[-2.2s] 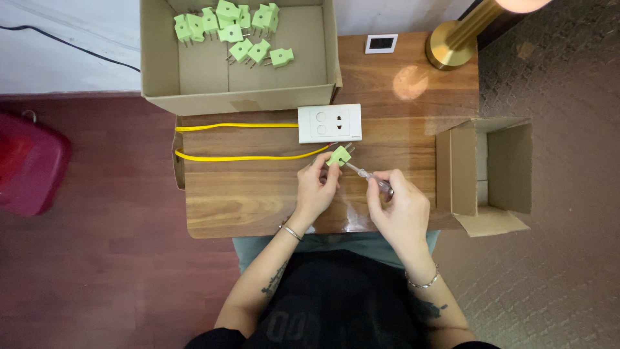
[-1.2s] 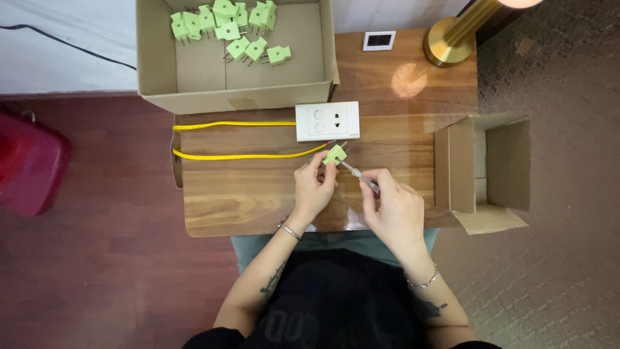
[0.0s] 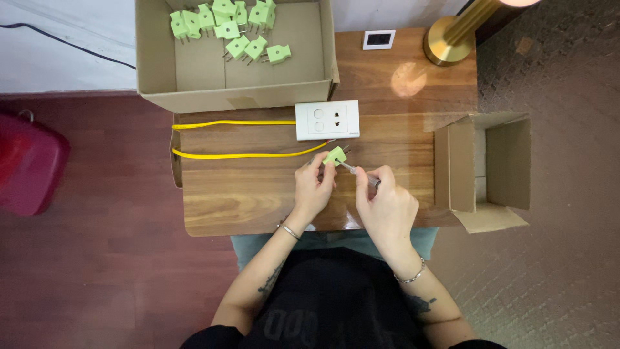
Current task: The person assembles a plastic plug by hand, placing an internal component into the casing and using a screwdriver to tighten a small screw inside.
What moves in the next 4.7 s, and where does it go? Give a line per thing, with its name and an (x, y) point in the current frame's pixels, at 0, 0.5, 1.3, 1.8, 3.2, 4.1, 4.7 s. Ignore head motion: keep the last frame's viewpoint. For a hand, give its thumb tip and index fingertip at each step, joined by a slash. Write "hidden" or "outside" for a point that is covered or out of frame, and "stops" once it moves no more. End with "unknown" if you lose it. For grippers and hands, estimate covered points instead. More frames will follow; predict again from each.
green plastic plug: (335, 156) (339, 155) (339, 157) (339, 159) (521, 199) hidden hidden
clear-handled screwdriver: (358, 173) (366, 172) (397, 137) (391, 137) (385, 142) stops
left hand: (329, 164)/(334, 155) (336, 164)/(337, 154) (336, 165)/(335, 157) (336, 167)/(336, 158) (516, 206)/(536, 192) (476, 207)/(469, 207) (406, 102)/(422, 93)
right hand: (359, 173)/(372, 181) (368, 173)/(377, 180) (398, 148)/(408, 148) (389, 147)/(398, 146) (412, 148)/(414, 148) (411, 143)/(411, 141) (404, 144)/(402, 144)

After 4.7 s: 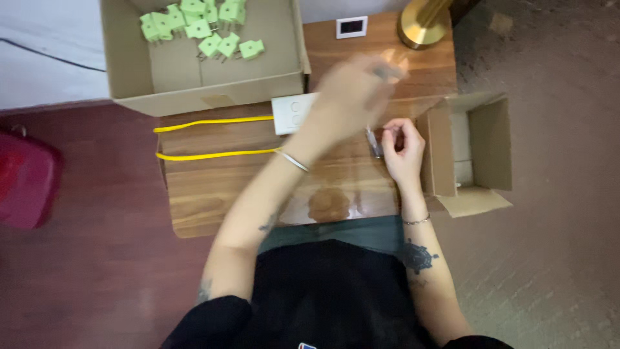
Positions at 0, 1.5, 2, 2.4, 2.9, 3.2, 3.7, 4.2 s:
clear-handled screwdriver: (372, 140) (372, 140) (372, 140) (372, 140) (372, 140) (372, 140) (370, 125) (371, 129)
green plastic plug: (251, 48) (310, 78) (322, 156) (329, 152) stops
left hand: (384, 88)/(399, 78) (305, 91)/(315, 68) (324, 168)/(318, 159) (332, 163)/(319, 164) (331, 161)/(319, 158) (333, 162)/(324, 141) stops
right hand: (389, 131)/(386, 131) (387, 132)/(382, 132) (383, 133)/(381, 130) (381, 133)/(380, 130) (380, 133)/(378, 130) (381, 132)/(379, 129) (375, 134)/(380, 131) (368, 139)/(379, 139)

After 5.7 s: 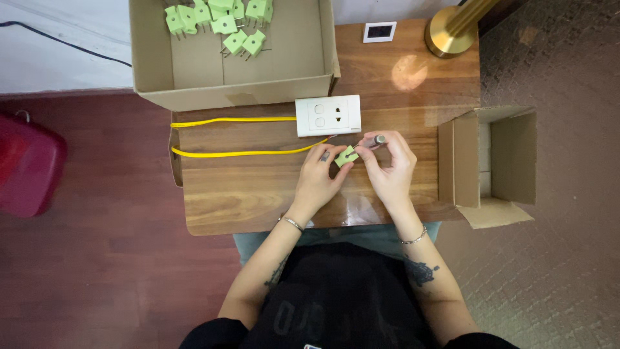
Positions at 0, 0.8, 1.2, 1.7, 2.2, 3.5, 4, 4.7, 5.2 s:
clear-handled screwdriver: (369, 144) (360, 151) (370, 151) (364, 147) (359, 149) (360, 155) (359, 156) (361, 154) (356, 153)
right hand: (354, 144)/(364, 139) (352, 150)/(350, 151) (373, 154)/(357, 135) (350, 151)/(361, 142) (362, 147)/(345, 143) (357, 157)/(348, 150) (349, 162)/(357, 149) (345, 169)/(353, 146) (354, 157)/(346, 149)

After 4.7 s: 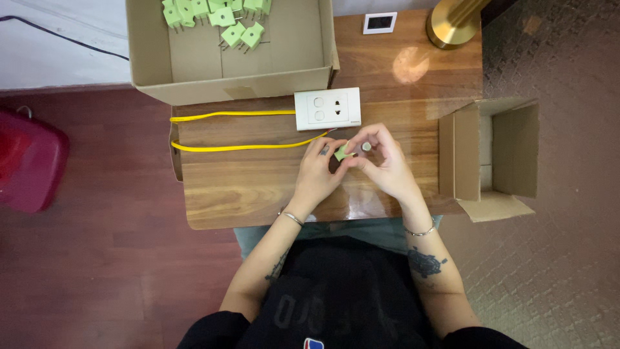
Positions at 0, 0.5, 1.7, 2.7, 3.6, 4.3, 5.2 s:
right hand: (346, 162)/(354, 139) (355, 151)/(346, 142) (343, 165)/(343, 138) (348, 157)/(358, 140) stops

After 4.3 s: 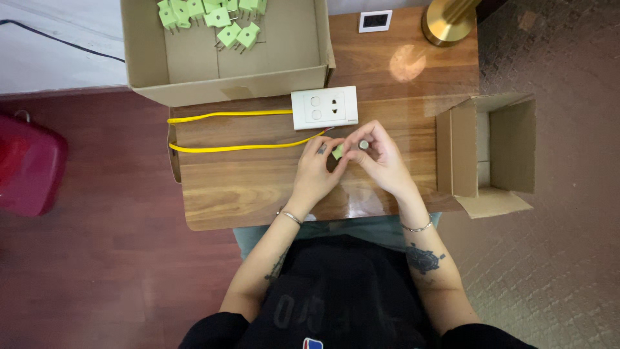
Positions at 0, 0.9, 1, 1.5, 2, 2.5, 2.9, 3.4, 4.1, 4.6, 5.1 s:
clear-handled screwdriver: (359, 145) (362, 146) (360, 146) (360, 145) (409, 121) (390, 118) stops
left hand: (346, 157)/(343, 142) (346, 158)/(343, 143) (347, 157)/(343, 143) (347, 156)/(343, 142) (348, 156)/(342, 142) (348, 156)/(342, 142) (348, 157)/(343, 142) (348, 157)/(344, 138) (344, 168)/(347, 150) (339, 170)/(338, 153) (339, 170)/(338, 154)
right hand: (345, 152)/(354, 139) (344, 153)/(355, 140) (340, 154)/(351, 142) (341, 150)/(349, 140) (401, 120)/(408, 116) (389, 130)/(392, 128) (389, 132)/(386, 128) (366, 143)/(359, 139) (367, 144)/(361, 141) (351, 161)/(351, 149) (347, 169)/(347, 151)

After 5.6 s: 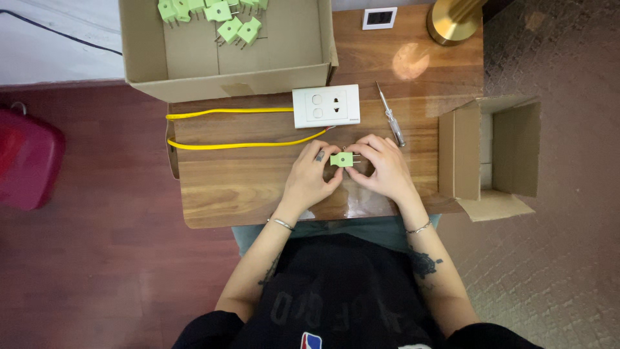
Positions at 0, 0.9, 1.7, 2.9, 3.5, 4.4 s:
right hand: (347, 171)/(347, 152) (348, 169)/(347, 153) (365, 145)/(363, 130) (365, 142)/(357, 135) (359, 147)/(356, 143) (359, 155)/(358, 154)

